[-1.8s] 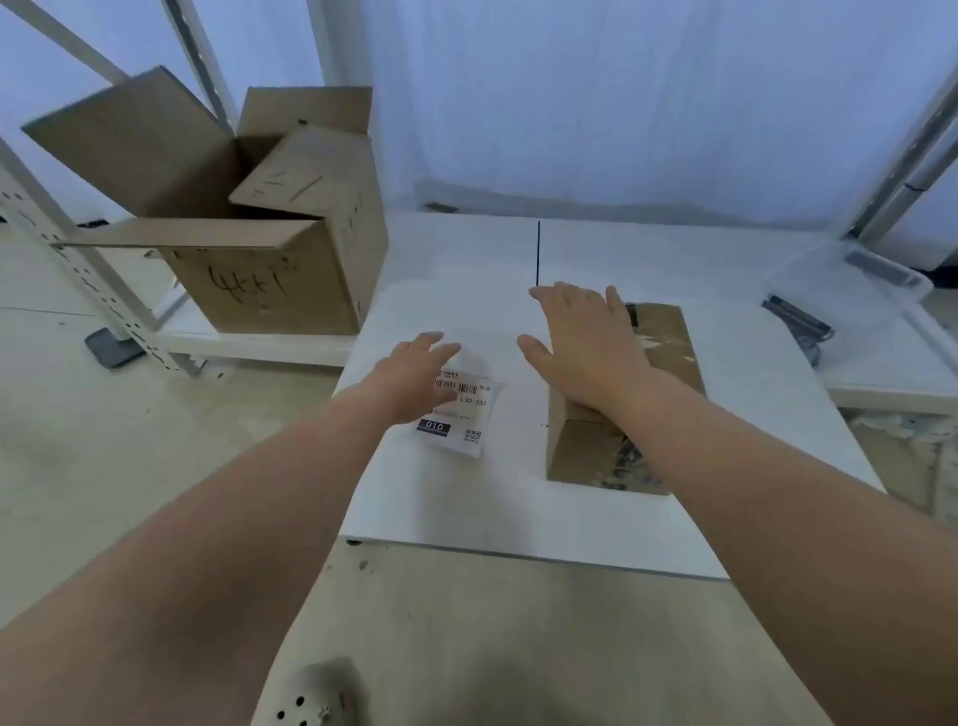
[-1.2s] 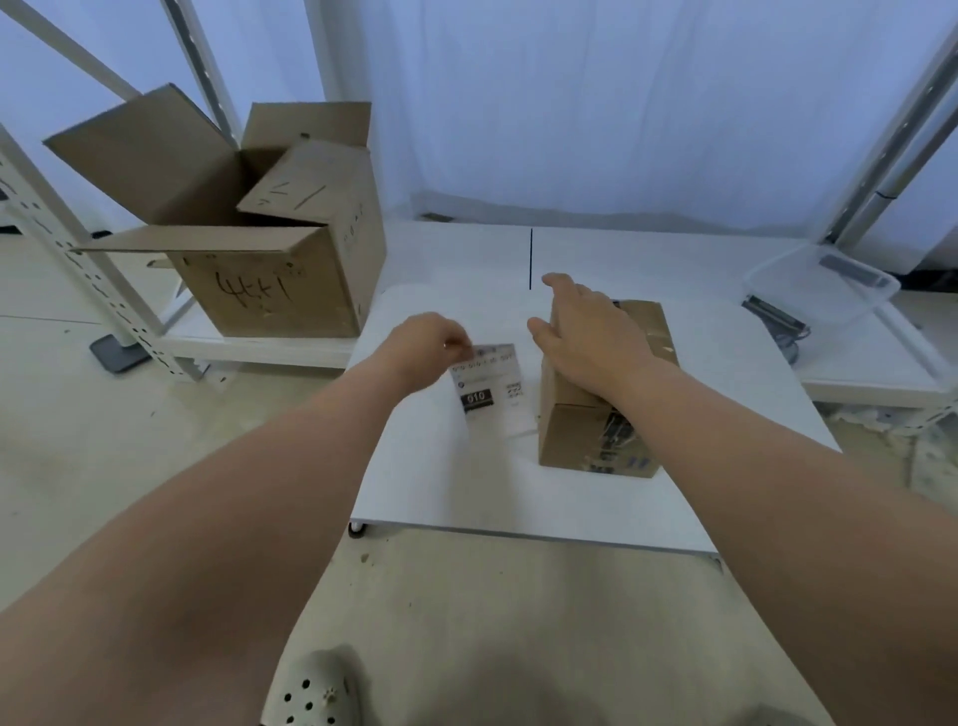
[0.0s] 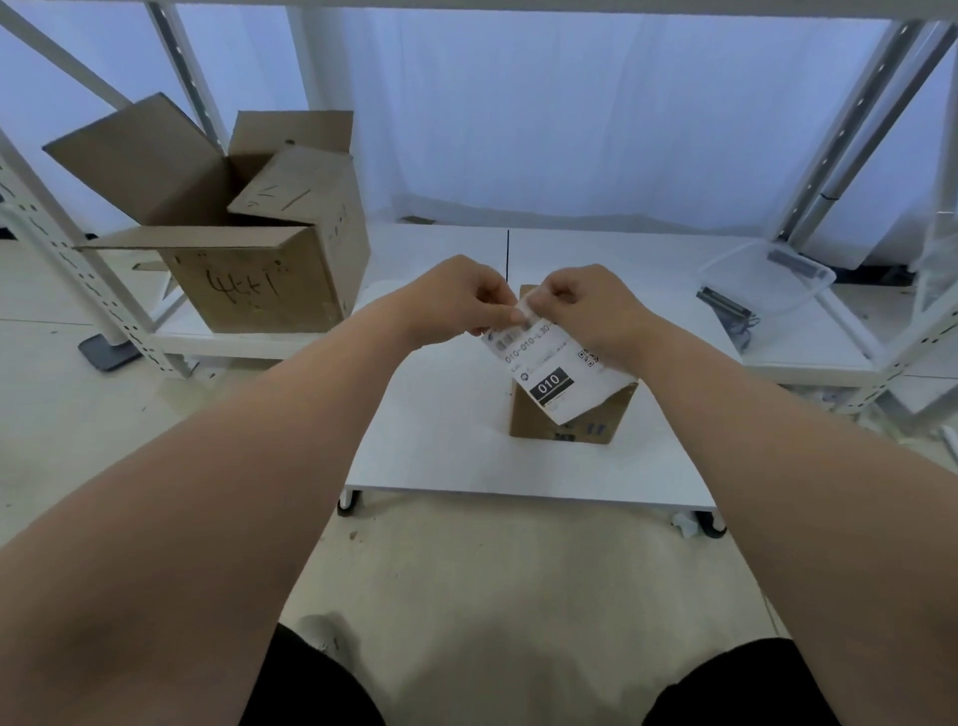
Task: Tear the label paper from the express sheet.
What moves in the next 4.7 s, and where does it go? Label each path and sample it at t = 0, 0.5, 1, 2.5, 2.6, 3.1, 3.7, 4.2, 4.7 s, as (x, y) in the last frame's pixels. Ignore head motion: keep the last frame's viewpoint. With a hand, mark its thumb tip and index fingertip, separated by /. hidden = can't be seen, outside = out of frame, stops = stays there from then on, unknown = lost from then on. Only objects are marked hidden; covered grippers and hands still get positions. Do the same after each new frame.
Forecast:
white printed shipping label sheet: (555, 368) (529, 310) (533, 313) (536, 328) (537, 325) (558, 344) (538, 333) (551, 332) (544, 346)
left hand: (522, 318)/(511, 322) (488, 291)/(481, 310) (504, 278)/(502, 290) (510, 268)/(512, 285) (517, 263)/(514, 282) (508, 294)/(503, 297) (511, 270)/(508, 286) (511, 277)/(512, 289) (512, 296)/(508, 305)
right hand: (528, 293)/(538, 321) (536, 300)/(543, 261) (518, 286)/(511, 286) (518, 280)/(516, 282) (517, 281)/(515, 282) (546, 269)/(542, 274) (536, 267)/(539, 274) (513, 279)/(522, 287) (509, 304)/(512, 304)

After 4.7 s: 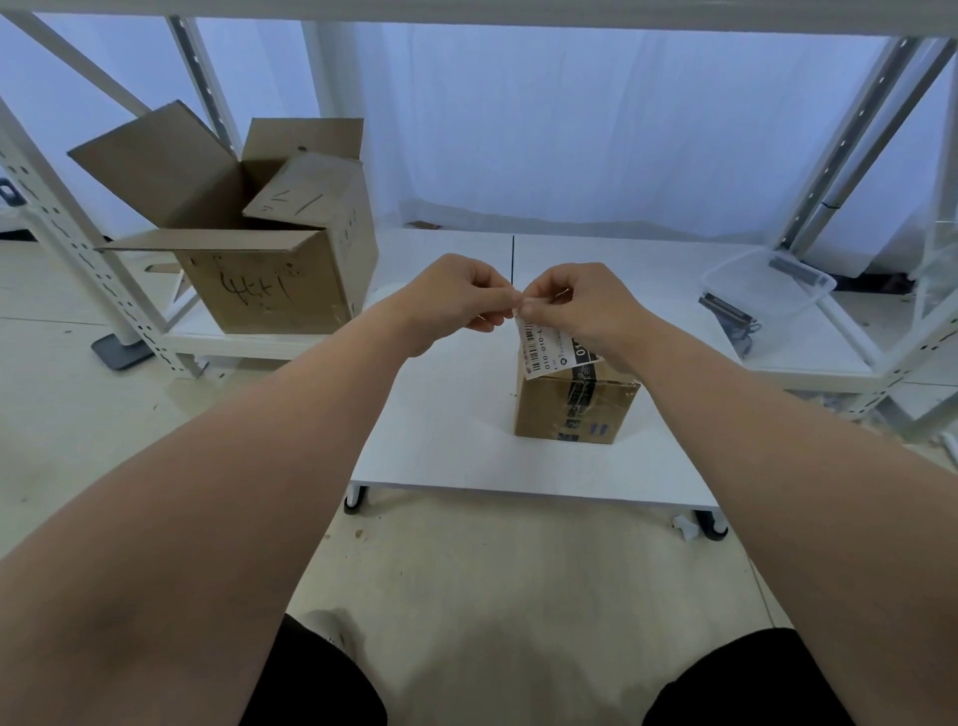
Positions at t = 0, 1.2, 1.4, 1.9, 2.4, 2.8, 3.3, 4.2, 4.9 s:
white printed shipping label sheet: (551, 346) (553, 341) (552, 342) (551, 341) (552, 339) (549, 336) (537, 311) (538, 301) (530, 312)
left hand: (521, 297)/(516, 306) (517, 300)/(515, 310) (517, 298)/(515, 309) (517, 295)/(515, 307) (513, 294)/(514, 302) (515, 288)/(514, 301) (519, 273)/(519, 283) stops
right hand: (517, 304)/(520, 305) (520, 301)/(524, 307) (520, 299)/(525, 306) (515, 294)/(524, 302) (516, 293)/(526, 303) (516, 291)/(526, 298) (523, 275)/(536, 278) (524, 291)/(518, 285) (525, 286)/(522, 280)

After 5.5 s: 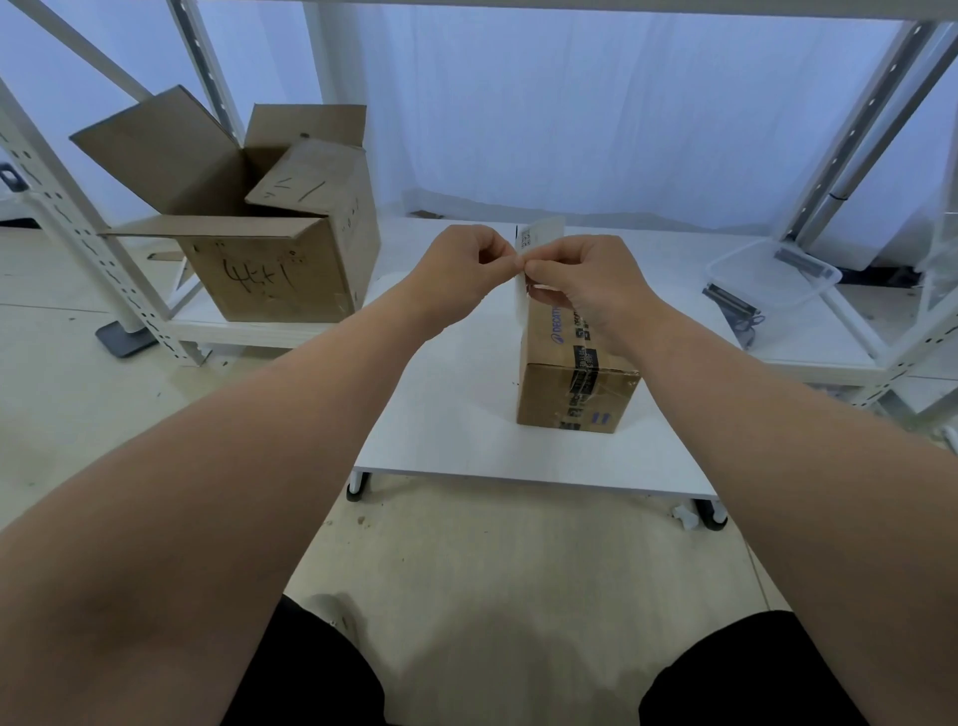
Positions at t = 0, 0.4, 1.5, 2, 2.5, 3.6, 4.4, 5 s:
white printed shipping label sheet: (536, 251) (533, 294) (540, 304) (536, 303) (532, 299) (510, 292) (511, 299) (529, 304)
right hand: (528, 268)/(518, 267) (523, 266)/(518, 271) (528, 267)/(522, 263) (527, 267)/(522, 261) (526, 257)/(519, 252) (526, 248)/(523, 251) (525, 258)/(518, 261) (526, 258)/(521, 267)

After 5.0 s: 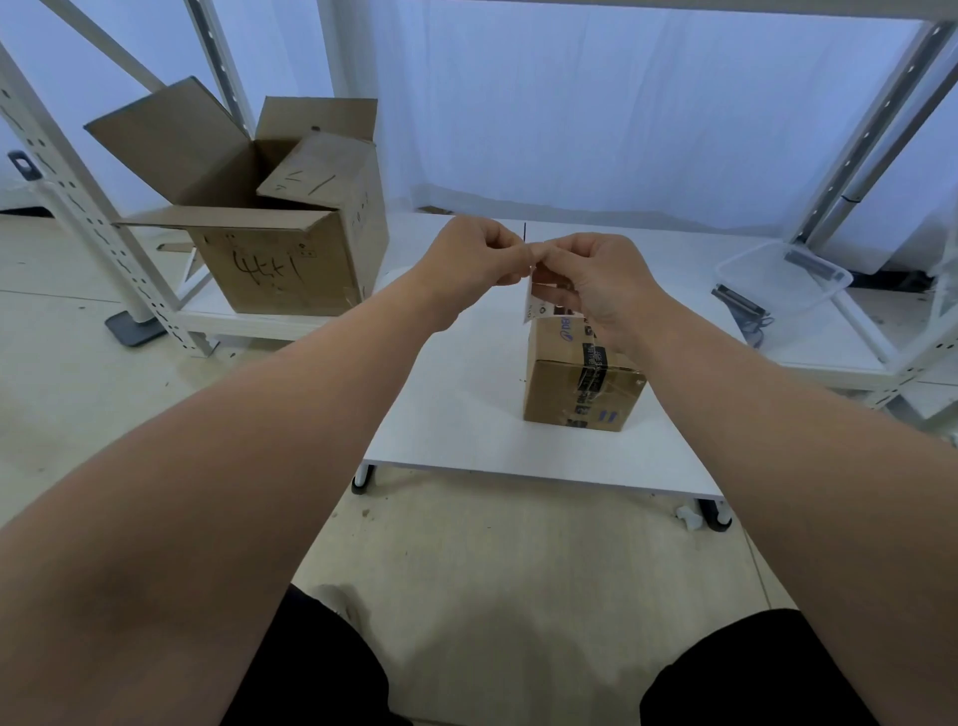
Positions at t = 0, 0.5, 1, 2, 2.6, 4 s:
white printed shipping label sheet: (540, 301) (540, 304) (545, 308) (543, 312) (547, 311) (552, 320)
left hand: (542, 248)/(529, 265) (525, 260)/(521, 273) (531, 250)/(520, 270) (523, 244)/(516, 255) (523, 250)/(518, 263) (529, 262)/(528, 273)
right hand: (538, 254)/(533, 264) (534, 257)/(527, 270) (538, 252)/(530, 266) (545, 253)/(535, 265) (543, 248)/(542, 246) (535, 246)/(537, 264)

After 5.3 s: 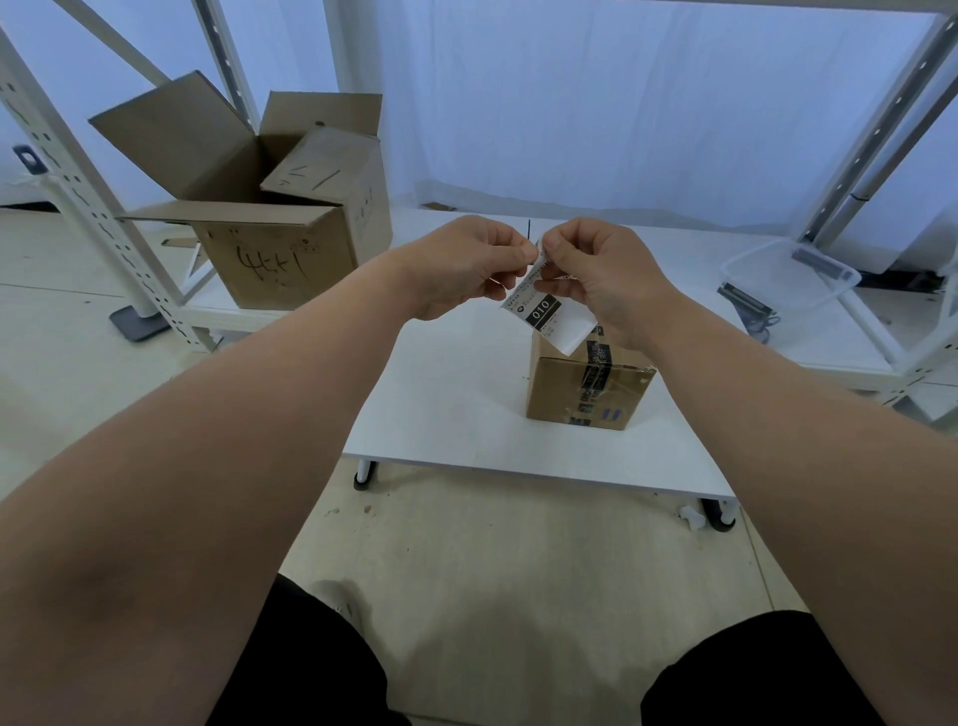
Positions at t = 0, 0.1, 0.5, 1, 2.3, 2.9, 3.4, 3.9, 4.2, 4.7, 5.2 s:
white printed shipping label sheet: (546, 310) (545, 310) (509, 284) (510, 284) (527, 254) (538, 237) (545, 233) (562, 213) (548, 200) (546, 203) (542, 225)
left hand: (534, 254)/(533, 271) (534, 250)/(532, 268) (524, 232)/(520, 250) (527, 238)/(524, 256) (525, 229)/(531, 243) (524, 228)/(524, 238) (521, 219)/(517, 239) (530, 225)/(522, 228) (527, 217)/(531, 220) (519, 214)/(519, 230) (513, 230)/(515, 249)
right hand: (543, 240)/(539, 253) (540, 239)/(539, 242) (527, 229)/(522, 245) (538, 238)/(537, 244) (537, 238)/(530, 247) (543, 236)/(539, 236) (552, 230)/(549, 239) (560, 219)/(546, 235) (535, 220)/(529, 241) (545, 219)/(538, 233) (541, 240)/(537, 252)

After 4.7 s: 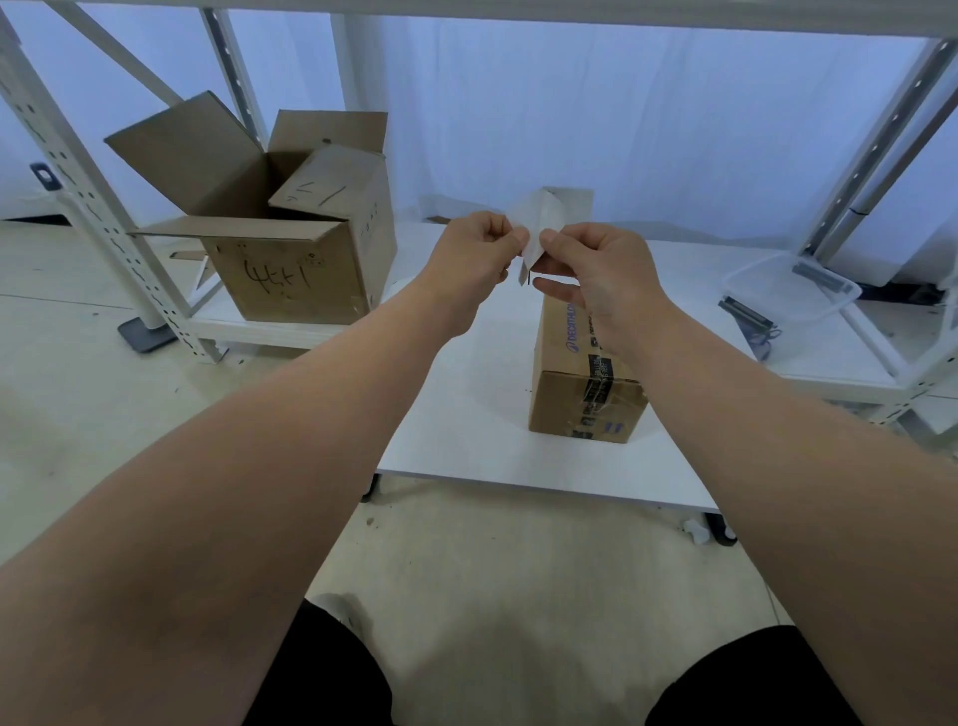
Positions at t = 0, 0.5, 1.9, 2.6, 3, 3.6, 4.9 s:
white printed shipping label sheet: (548, 222) (544, 242) (559, 217) (525, 252) (518, 262) (535, 256) (517, 279)
left hand: (521, 232)/(521, 247) (516, 248)/(517, 266) (522, 245)/(523, 267) (485, 242)/(489, 258) (520, 244)/(505, 251) (525, 234)/(511, 250) (499, 254)/(482, 253)
right hand: (547, 237)/(540, 250) (543, 257)/(539, 269) (542, 255)/(543, 262) (537, 277)/(535, 266) (540, 287)/(521, 248) (561, 242)/(574, 249) (555, 255)/(539, 255)

